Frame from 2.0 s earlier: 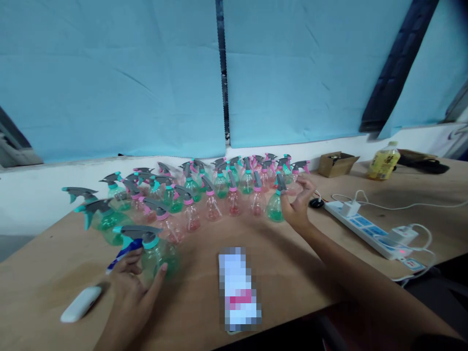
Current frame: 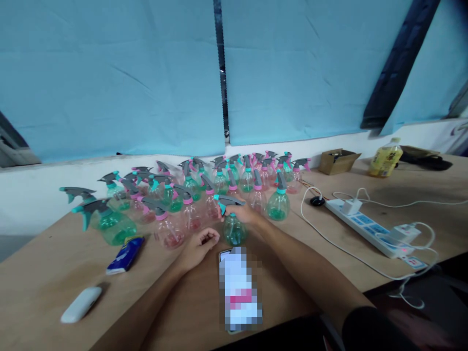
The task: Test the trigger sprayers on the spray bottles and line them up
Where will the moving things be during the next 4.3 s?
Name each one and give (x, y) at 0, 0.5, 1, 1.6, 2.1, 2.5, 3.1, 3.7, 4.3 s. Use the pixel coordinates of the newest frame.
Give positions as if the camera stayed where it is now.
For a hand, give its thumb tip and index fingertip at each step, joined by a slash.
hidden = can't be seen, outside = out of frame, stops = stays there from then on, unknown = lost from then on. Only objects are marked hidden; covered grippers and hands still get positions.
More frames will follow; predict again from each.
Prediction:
green spray bottle: (233, 226) (235, 226) (237, 225) (232, 222) (220, 226) (210, 231) (176, 243) (139, 255) (140, 255)
left hand: (218, 238)/(219, 240) (219, 239)/(220, 242) (219, 240)/(220, 243) (219, 240)/(219, 228) (220, 242)/(211, 221) (214, 248)/(200, 225) unknown
right hand: (227, 212)/(219, 212) (230, 212)/(219, 210) (231, 211)/(221, 208) (229, 210)/(227, 197) (223, 218)/(220, 207) (212, 229)/(213, 211) (214, 226)/(213, 209) (215, 223)/(213, 214) (222, 217)/(216, 216)

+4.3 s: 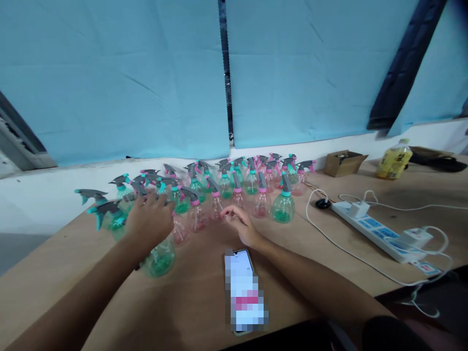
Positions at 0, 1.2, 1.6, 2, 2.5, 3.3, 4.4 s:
pink spray bottle: (175, 228) (225, 217) (235, 218) (243, 219) (240, 226) hidden (213, 218)
left hand: (169, 212)/(175, 206) (219, 216)/(225, 210) (240, 217)/(251, 213) (228, 232)/(222, 238) (223, 233)/(218, 240) (225, 234)/(220, 242) (226, 236)/(224, 242)
right hand: (228, 218)/(222, 217) (225, 224)/(223, 201) (236, 216)/(228, 211) (240, 210)/(234, 208) (233, 215)/(223, 212) unknown

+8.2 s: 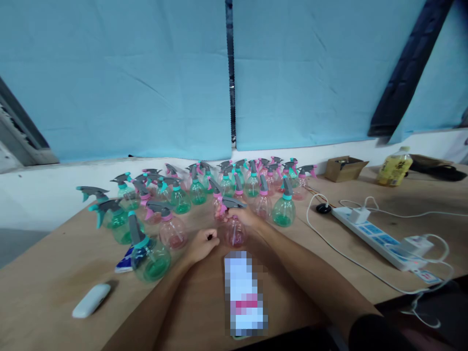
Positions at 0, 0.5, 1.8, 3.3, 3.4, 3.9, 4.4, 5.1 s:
pink spray bottle: (234, 227) (234, 228) (231, 225) (193, 216) stops
pink spray bottle: (218, 205) (218, 205) (218, 205) (218, 205) (218, 205) (217, 209) (221, 218) (230, 224)
left hand: (216, 241)/(211, 244) (217, 241)/(211, 244) (219, 246)/(214, 248) (224, 237)/(217, 245) (221, 232)/(216, 241) (209, 222)/(211, 228) (209, 225)/(209, 232) (211, 226)/(213, 232)
right hand: (229, 215)/(221, 213) (229, 215)/(220, 213) (227, 206)/(227, 202) (191, 192)/(196, 184) (199, 185)/(201, 177) (213, 199)/(212, 185) (218, 206)/(213, 200) (226, 211)/(218, 211)

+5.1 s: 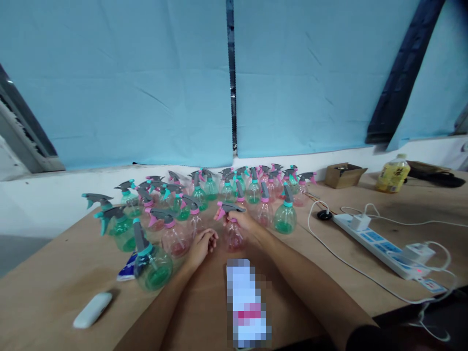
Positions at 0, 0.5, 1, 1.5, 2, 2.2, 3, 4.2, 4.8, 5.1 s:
pink spray bottle: (233, 231) (235, 231) (235, 231) (235, 230) (228, 220) (221, 214) (217, 214) stops
pink spray bottle: (241, 204) (241, 204) (241, 204) (241, 204) (241, 204) (241, 204) (241, 210) (235, 235) stops
left hand: (213, 233)/(216, 239) (214, 232)/(217, 239) (215, 233)/(218, 239) (216, 234)/(219, 240) (217, 236)/(223, 239) (218, 236)/(223, 234) (221, 235)/(223, 226) (221, 235)/(224, 237) (219, 234)/(220, 237) (216, 236)/(218, 240)
right hand: (229, 218)/(221, 217) (229, 217)/(222, 217) (230, 217)/(222, 217) (228, 216)/(221, 215) (222, 208)/(221, 198) (216, 205)/(217, 194) (236, 194)/(244, 177) (228, 223)/(221, 223) stops

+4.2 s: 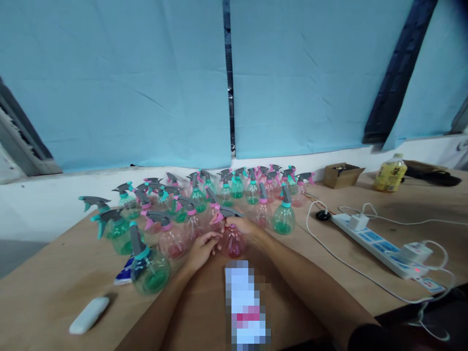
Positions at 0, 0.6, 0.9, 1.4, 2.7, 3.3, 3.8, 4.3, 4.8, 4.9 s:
pink spray bottle: (233, 237) (233, 239) (234, 239) (233, 238) (236, 214) (234, 203) stops
pink spray bottle: (263, 212) (263, 212) (263, 212) (263, 212) (263, 212) (261, 214) (256, 219) (230, 233) (232, 234) (233, 234)
right hand: (227, 224)/(220, 224) (227, 224)/(220, 224) (227, 225)/(220, 225) (226, 224)/(220, 224) (235, 210)/(239, 197) (250, 186)/(257, 171) (248, 195)/(247, 196) (221, 209)/(218, 212) (223, 219)/(215, 216) (224, 220)/(218, 218)

